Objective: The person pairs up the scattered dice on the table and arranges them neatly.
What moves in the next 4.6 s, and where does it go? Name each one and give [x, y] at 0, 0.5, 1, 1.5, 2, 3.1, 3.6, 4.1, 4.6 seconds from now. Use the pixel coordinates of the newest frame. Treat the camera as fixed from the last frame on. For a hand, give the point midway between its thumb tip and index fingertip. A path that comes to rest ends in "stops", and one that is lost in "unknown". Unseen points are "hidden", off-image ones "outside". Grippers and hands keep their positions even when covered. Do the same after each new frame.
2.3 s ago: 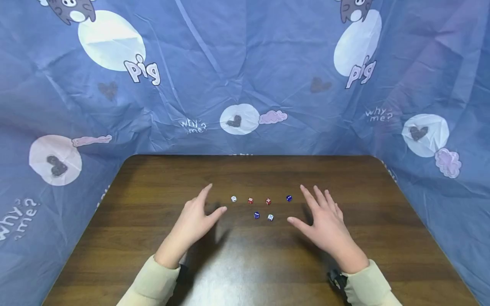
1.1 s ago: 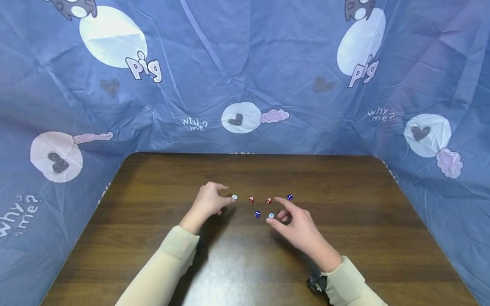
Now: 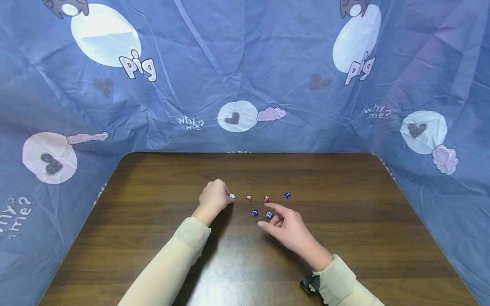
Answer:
white die: [232, 196] [233, 198] [234, 207] [238, 219] [243, 230] [248, 239] stops
left hand: [231, 196] [232, 197] [231, 207] [235, 219] [240, 230] [245, 238] stops
right hand: [259, 210] [259, 212] [256, 215] [254, 221] [251, 225] [247, 234] stops

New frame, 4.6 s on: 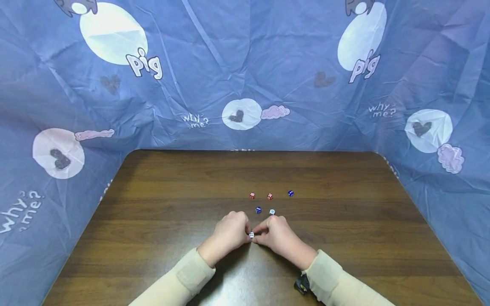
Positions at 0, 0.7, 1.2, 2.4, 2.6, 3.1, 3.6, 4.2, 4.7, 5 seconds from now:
white die: [272, 212] [272, 211] [273, 211] [262, 228] [259, 233] stops
left hand: [248, 234] [248, 235] [248, 235] [249, 235] [248, 235] [248, 235] [248, 235] [249, 234] [249, 214] [253, 206]
right hand: [249, 232] [260, 218] [268, 210] [259, 227] [255, 231] stops

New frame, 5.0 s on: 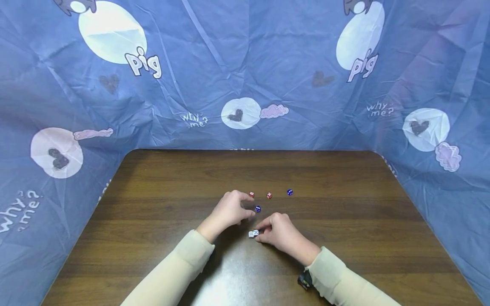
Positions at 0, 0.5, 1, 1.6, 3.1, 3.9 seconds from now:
blue die: [258, 209] [258, 208] [258, 208] [257, 208] [251, 222] [250, 222]
left hand: [252, 205] [256, 204] [258, 208] [256, 208] [247, 221] [247, 222]
right hand: [253, 231] [253, 231] [253, 231] [253, 231] [253, 231] [264, 219]

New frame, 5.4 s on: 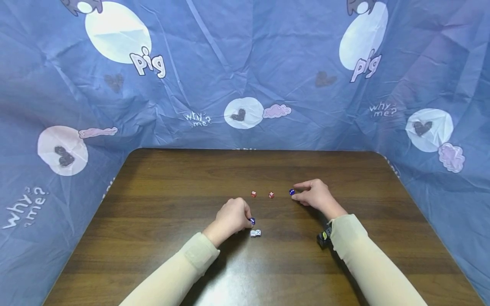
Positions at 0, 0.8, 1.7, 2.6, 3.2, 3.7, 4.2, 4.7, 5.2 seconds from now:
blue die: [292, 192] [292, 192] [287, 198] [264, 218] [258, 220] stops
left hand: [249, 221] [249, 221] [249, 221] [249, 221] [249, 221] [249, 221] [248, 219] [248, 193] [252, 192]
right hand: [289, 190] [287, 191] [282, 198] [260, 216] [255, 219] stops

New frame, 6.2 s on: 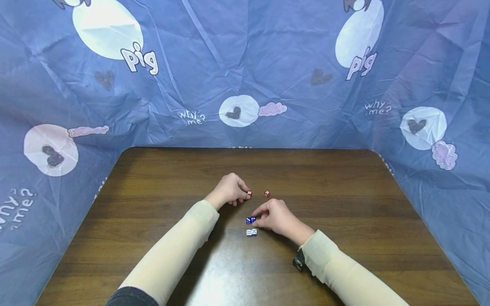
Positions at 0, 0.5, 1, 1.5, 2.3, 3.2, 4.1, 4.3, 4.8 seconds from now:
red die: [249, 194] [247, 197] [245, 202] [245, 209] stops
left hand: [248, 194] [245, 197] [244, 202] [243, 210] stops
right hand: [249, 218] [249, 218] [249, 218] [249, 218] [249, 218] [259, 213] [263, 192] stops

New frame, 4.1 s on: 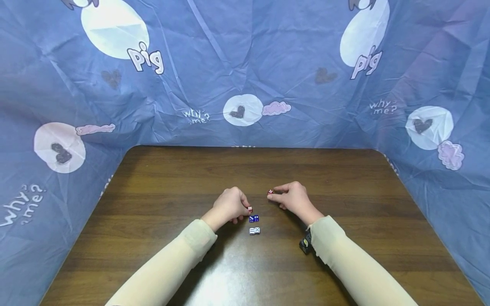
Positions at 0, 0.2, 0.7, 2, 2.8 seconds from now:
red die: [270, 192] [270, 192] [270, 192] [259, 206] [254, 209]
right hand: [267, 191] [266, 192] [265, 193] [256, 206] [252, 208]

